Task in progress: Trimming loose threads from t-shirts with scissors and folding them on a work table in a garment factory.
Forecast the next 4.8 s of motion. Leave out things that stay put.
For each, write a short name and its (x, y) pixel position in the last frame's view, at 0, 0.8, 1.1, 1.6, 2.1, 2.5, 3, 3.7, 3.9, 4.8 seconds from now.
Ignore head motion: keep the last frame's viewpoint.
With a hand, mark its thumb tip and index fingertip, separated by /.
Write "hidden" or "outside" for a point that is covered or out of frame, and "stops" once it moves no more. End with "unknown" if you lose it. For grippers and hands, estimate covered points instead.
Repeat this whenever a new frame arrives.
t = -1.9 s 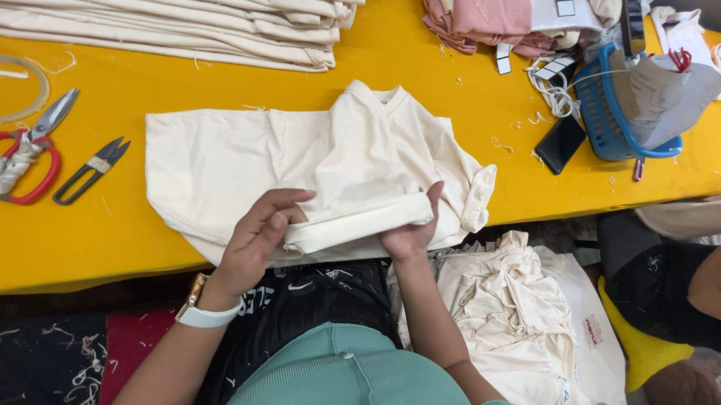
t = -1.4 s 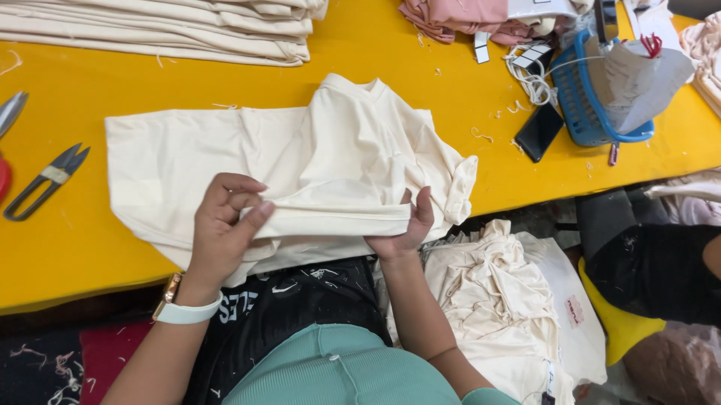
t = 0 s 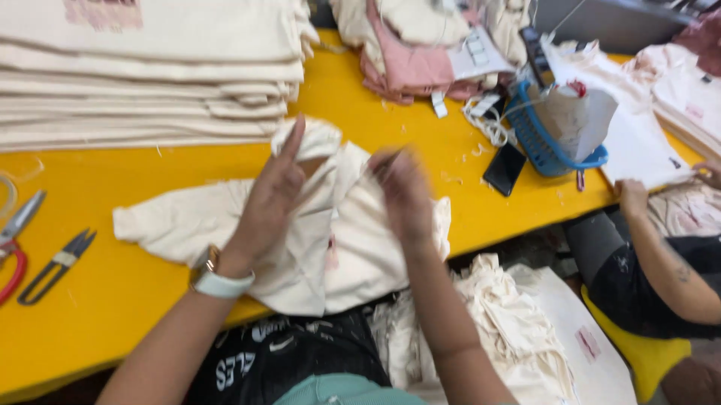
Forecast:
cream FUBU t-shirt: (304, 225) (290, 223) (301, 216) (308, 209) (302, 209) stops
red-handled scissors: (9, 236) outside (159, 224) (273, 245) (275, 245) (275, 248) (273, 255) (271, 250) (274, 247) (280, 243)
left hand: (316, 179)/(314, 128) outside (184, 243)/(194, 230) (276, 288)/(268, 280) (276, 289)/(271, 274) (280, 290)/(274, 274) (274, 295)/(270, 278) (277, 292)/(271, 269) (280, 290)/(275, 272) (284, 289)/(277, 273)
right hand: (392, 164)/(384, 178) (300, 216)/(315, 205) (310, 216)/(323, 192) (323, 225)/(339, 193) (321, 228)/(339, 191) (319, 228)/(338, 193) (323, 228)/(341, 193) (320, 234)/(337, 192) stops

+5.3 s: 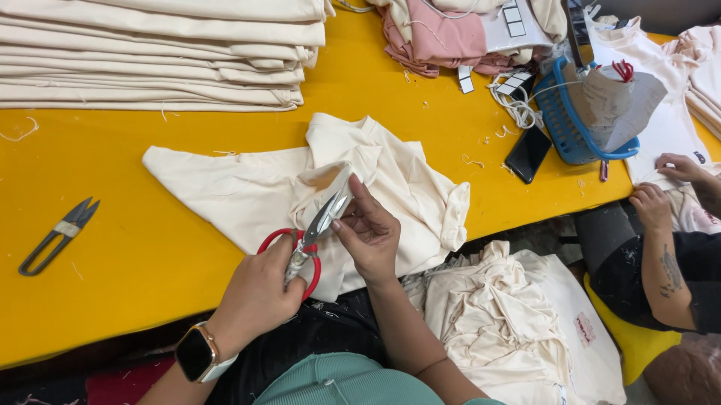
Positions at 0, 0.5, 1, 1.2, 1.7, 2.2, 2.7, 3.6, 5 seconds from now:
red-handled scissors: (306, 242) (311, 245) (320, 243) (317, 247) (321, 243) (321, 243) (316, 249) (324, 239) (325, 240)
left hand: (297, 276)/(293, 262) (299, 280)/(300, 266) (309, 277)/(307, 264) (307, 281)/(305, 268) (311, 277)/(307, 265) (312, 277)/(307, 260) (307, 282)/(302, 270) (311, 277)/(317, 255) (313, 276)/(316, 250)
right hand: (331, 222)/(353, 180) (346, 214)/(358, 191) (343, 221)/(364, 181) (350, 215)/(365, 188) (347, 221)/(366, 183) (348, 221)/(368, 182) (349, 215)/(369, 182) (342, 226)/(367, 184) (347, 221)/(369, 182)

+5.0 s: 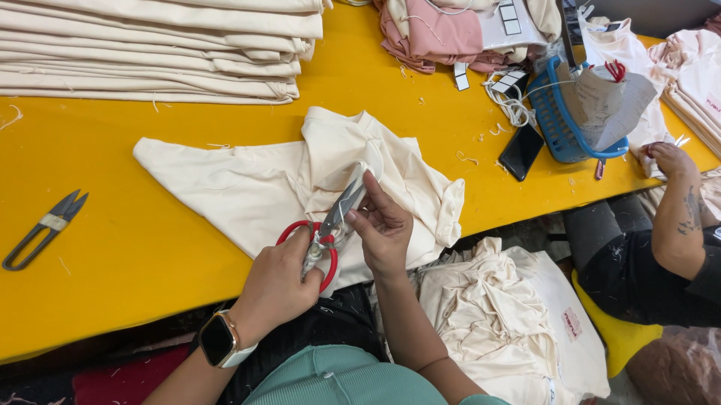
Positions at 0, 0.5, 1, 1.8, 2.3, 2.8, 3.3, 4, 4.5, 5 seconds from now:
cream FUBU t-shirt: (313, 191) (313, 192) (314, 191) (317, 192) (325, 190) (278, 173) (291, 197) (326, 71) (275, 199) (290, 158)
red-handled scissors: (323, 234) (323, 229) (318, 231) (262, 204) (290, 193) hidden hidden hidden hidden hidden
left hand: (311, 270)/(314, 244) (314, 267)/(319, 247) (309, 274)/(311, 250) (299, 234)/(285, 202) (312, 221)/(305, 197) (54, 104)/(39, 82) (99, 212)/(80, 217) (26, 19)/outside unknown
right hand: (346, 215)/(369, 176) (344, 216)/(367, 175) (338, 220)/(364, 175) (355, 205)/(374, 159) (389, 189)/(402, 147) (373, 272)/(357, 247) (439, 186)/(443, 170) (522, 151)/(476, 126) (595, 92)/(614, 80) (431, 200)/(428, 186)

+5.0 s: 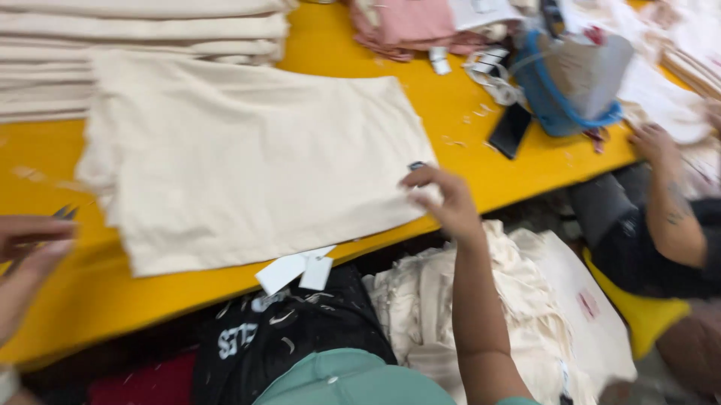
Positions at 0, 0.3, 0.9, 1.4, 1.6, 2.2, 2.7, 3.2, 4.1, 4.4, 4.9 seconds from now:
cream FUBU t-shirt: (259, 169) (261, 160) (240, 149) (245, 148) (250, 144) (245, 146) (250, 150) (258, 144) (252, 153) stops
black thread snips: (54, 222) (54, 222) (54, 222) (203, 174) (223, 183) (208, 173) (208, 174) (169, 130) (194, 145) (212, 139) (176, 134)
left hand: (76, 253)/(75, 238) (159, 267)/(163, 261) (79, 233)/(21, 224) (200, 176)/(193, 172) (228, 183)/(221, 183) (212, 174)/(211, 182) (209, 175)/(208, 181) (165, 133)/(171, 133) (190, 148)/(188, 147) (204, 145)/(197, 144) (180, 134)/(177, 139)
right hand: (405, 197)/(402, 182) (260, 249)/(259, 245) (333, 154)/(329, 143) (247, 187)/(245, 186) (256, 167)/(254, 170) (278, 200)/(274, 204) (266, 246)/(247, 242) (198, 147)/(194, 135) (218, 120)/(221, 122) (220, 117)/(221, 120) (255, 106)/(253, 130)

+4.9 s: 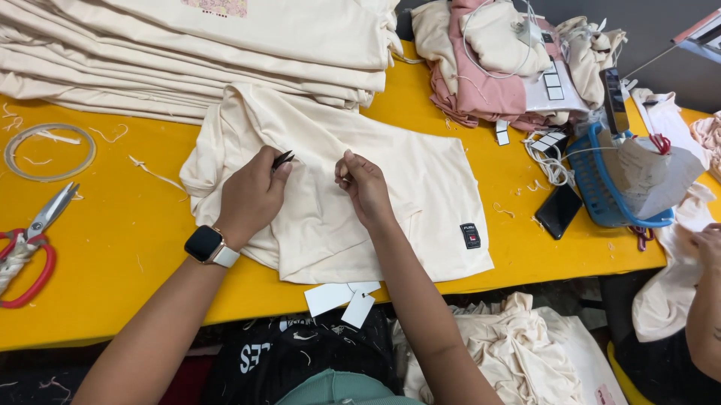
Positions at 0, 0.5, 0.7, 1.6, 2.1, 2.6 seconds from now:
black thread snips: (278, 161) (282, 170) (283, 169) (297, 176) (309, 185) (294, 211)
left hand: (287, 164)/(279, 166) (288, 171)/(283, 169) (288, 171)/(286, 172) (296, 182)/(291, 177) (309, 191)/(307, 193) (298, 216)/(293, 214)
right hand: (349, 150)/(341, 171) (310, 175)/(304, 174) (323, 169)/(316, 168) (314, 165)/(316, 169) (337, 185)/(328, 197) (320, 209)/(323, 207)

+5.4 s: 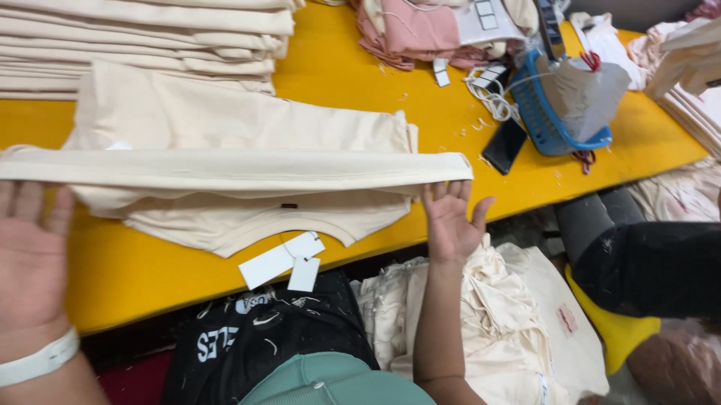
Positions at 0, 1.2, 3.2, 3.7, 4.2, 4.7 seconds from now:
cream FUBU t-shirt: (248, 158) (249, 179) (292, 100) (228, 144) (220, 145) (225, 140)
red-handled scissors: outside outside outside outside outside (266, 215)
left hand: outside/(1, 160) outside/(44, 216) unknown
right hand: (492, 198)/(472, 170) (483, 158)/(474, 157) (471, 155)/(520, 110) (294, 233)/(314, 178) (294, 225)/(309, 175) (290, 229)/(307, 187)

